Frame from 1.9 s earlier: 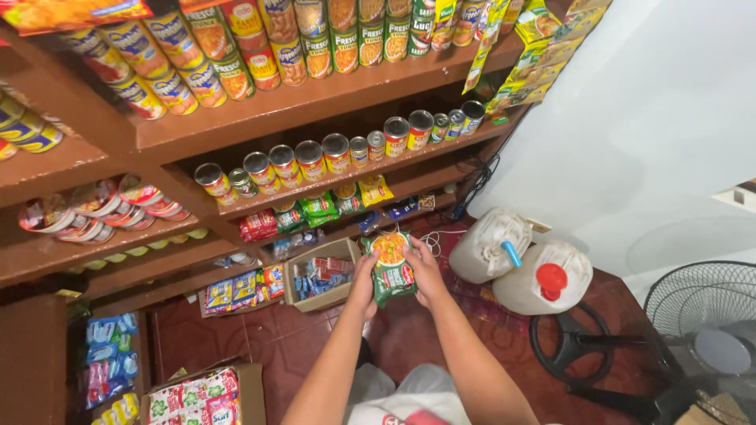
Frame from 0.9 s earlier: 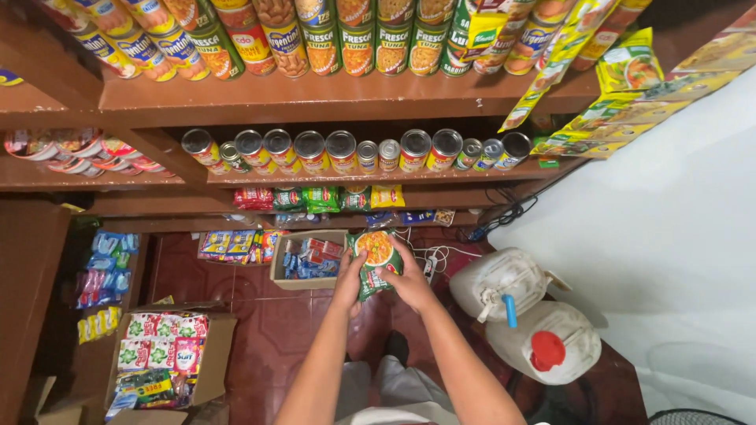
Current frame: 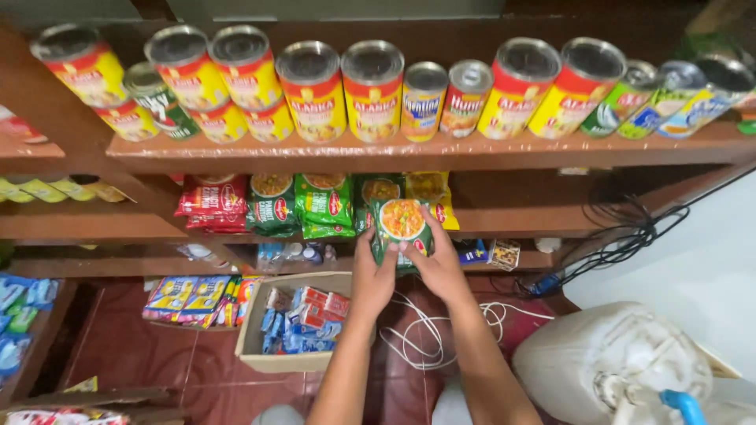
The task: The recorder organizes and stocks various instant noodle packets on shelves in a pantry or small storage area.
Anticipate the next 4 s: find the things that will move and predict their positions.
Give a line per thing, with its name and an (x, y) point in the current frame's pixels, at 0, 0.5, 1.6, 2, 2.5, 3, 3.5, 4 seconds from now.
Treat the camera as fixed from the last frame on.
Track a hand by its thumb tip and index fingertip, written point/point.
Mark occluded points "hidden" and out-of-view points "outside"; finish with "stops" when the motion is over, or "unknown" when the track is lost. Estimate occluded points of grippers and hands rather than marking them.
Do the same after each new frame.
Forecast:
dark green noodle packet: (403, 233) (387, 189) (378, 194) (385, 181) stops
left hand: (390, 246)/(376, 231) (396, 249)/(375, 225) (402, 257)/(376, 228) (397, 259)/(374, 234) (382, 259)/(371, 249) (367, 261)/(371, 248) (337, 247)/(347, 230) (79, 227)/(216, 205)
right hand: (403, 244)/(424, 208) (386, 191)/(401, 161) (374, 214)/(380, 186) (380, 215)/(393, 188) (393, 256)/(409, 232) (390, 260)/(385, 248) (356, 248)/(352, 222) (135, 171)/(128, 174)

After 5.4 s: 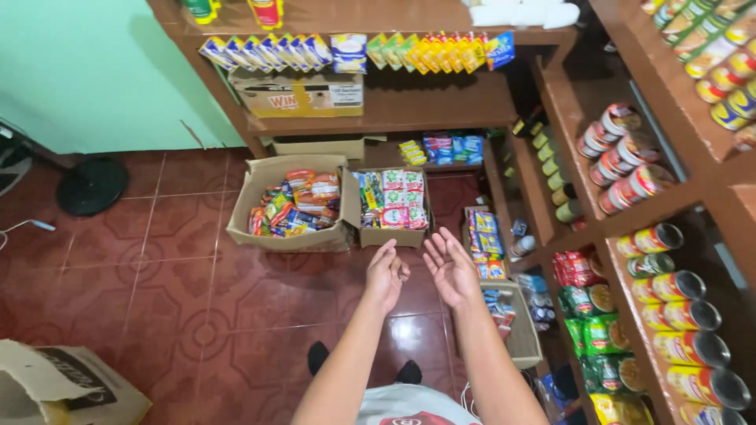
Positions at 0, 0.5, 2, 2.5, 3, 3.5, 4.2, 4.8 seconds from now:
left hand: (390, 249)/(396, 240) (287, 247)/(284, 235) (216, 136)/(234, 147) (219, 132)/(228, 129) (235, 124)/(243, 136) (251, 152)/(255, 158) (251, 192)/(257, 200) (307, 239)/(312, 244)
right hand: (451, 242)/(443, 229) (374, 226)/(360, 219) (325, 126)/(314, 120) (288, 134)/(286, 125) (268, 169)/(273, 157) (265, 194)/(271, 181) (245, 220)/(254, 222) (313, 254)/(307, 253)

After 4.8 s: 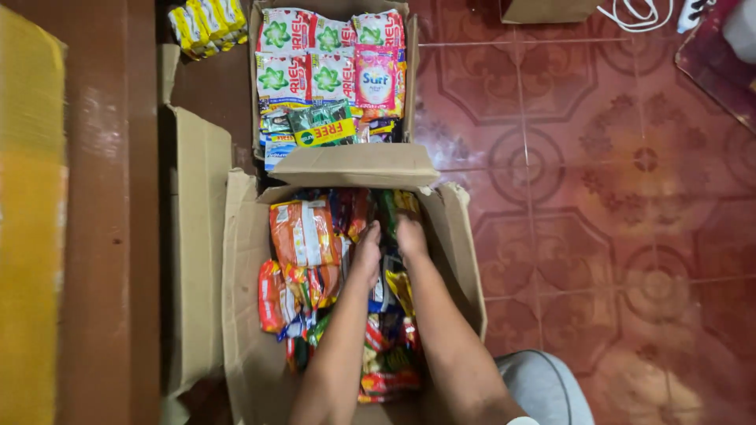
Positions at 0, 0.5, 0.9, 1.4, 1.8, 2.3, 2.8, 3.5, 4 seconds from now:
bright green noodle packet: (387, 210) (363, 205) (352, 294) hidden hidden hidden hidden hidden hidden
left hand: (375, 223)/(379, 218) (381, 204)/(392, 203) (377, 237)/(387, 227) (343, 285)/(375, 272) unknown
right hand: (399, 215)/(393, 229) (386, 189)/(388, 194) (388, 211)/(390, 217) (470, 289)/(430, 257) unknown

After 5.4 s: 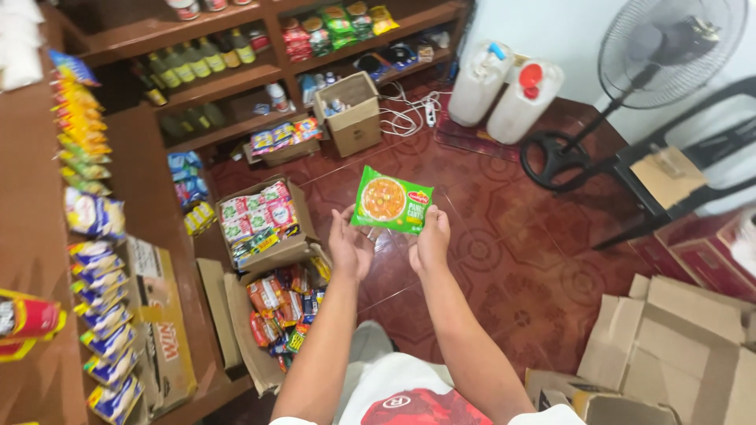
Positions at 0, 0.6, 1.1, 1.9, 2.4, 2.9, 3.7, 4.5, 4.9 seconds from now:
bright green noodle packet: (392, 202) (408, 106) (415, 35) outside outside outside outside outside outside
left hand: (337, 210)/(355, 207) (382, 130)/(386, 123) (385, 63)/(402, 61) outside outside outside outside outside outside
right hand: (434, 205)/(424, 208) (439, 135)/(435, 134) (427, 75)/(426, 72) outside outside outside outside outside outside

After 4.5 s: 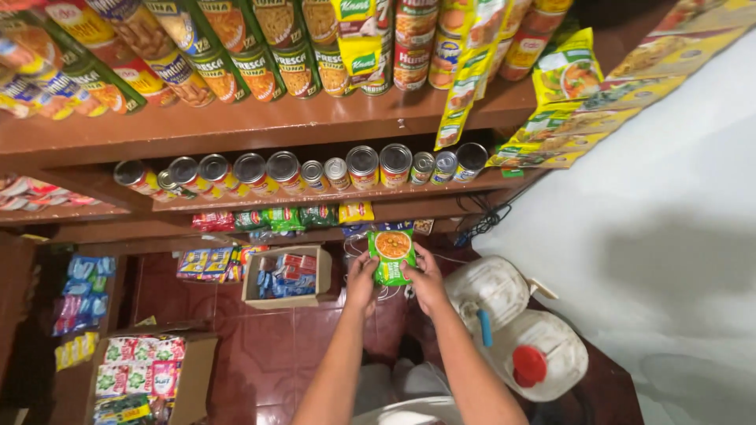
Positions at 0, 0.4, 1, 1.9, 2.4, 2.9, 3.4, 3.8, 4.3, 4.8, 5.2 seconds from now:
bright green noodle packet: (392, 256) (391, 226) (390, 188) (386, 185) stops
left hand: (375, 255)/(374, 247) (380, 232)/(377, 224) (394, 225)/(383, 210) (389, 236)/(379, 212) (389, 232)/(380, 217) (370, 223)/(367, 215) (356, 236)/(357, 223) (382, 269)/(389, 254) (366, 244)/(367, 230) (366, 258)/(376, 245) (351, 237)/(357, 235)
right hand: (402, 265)/(413, 243) (395, 237)/(406, 217) (395, 193)/(400, 184) (384, 200)/(392, 191) (382, 198)/(389, 187) (385, 221)/(394, 208) (362, 259)/(359, 238) (384, 241)/(372, 235) (375, 241)/(360, 231) (379, 227)/(377, 222) (378, 243)/(362, 238)

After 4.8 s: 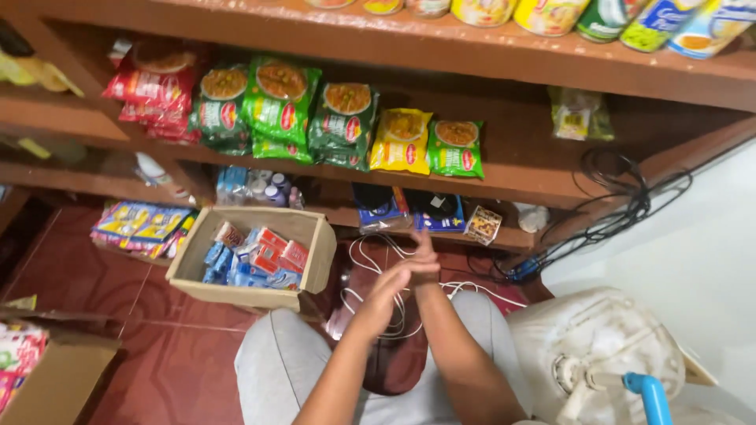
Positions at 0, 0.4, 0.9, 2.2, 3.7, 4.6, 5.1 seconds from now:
left hand: (400, 260)/(420, 245) (366, 234)/(375, 239) (335, 219)/(363, 211) unknown
right hand: (409, 238)/(406, 229) (433, 234)/(399, 218) (418, 227)/(399, 219) unknown

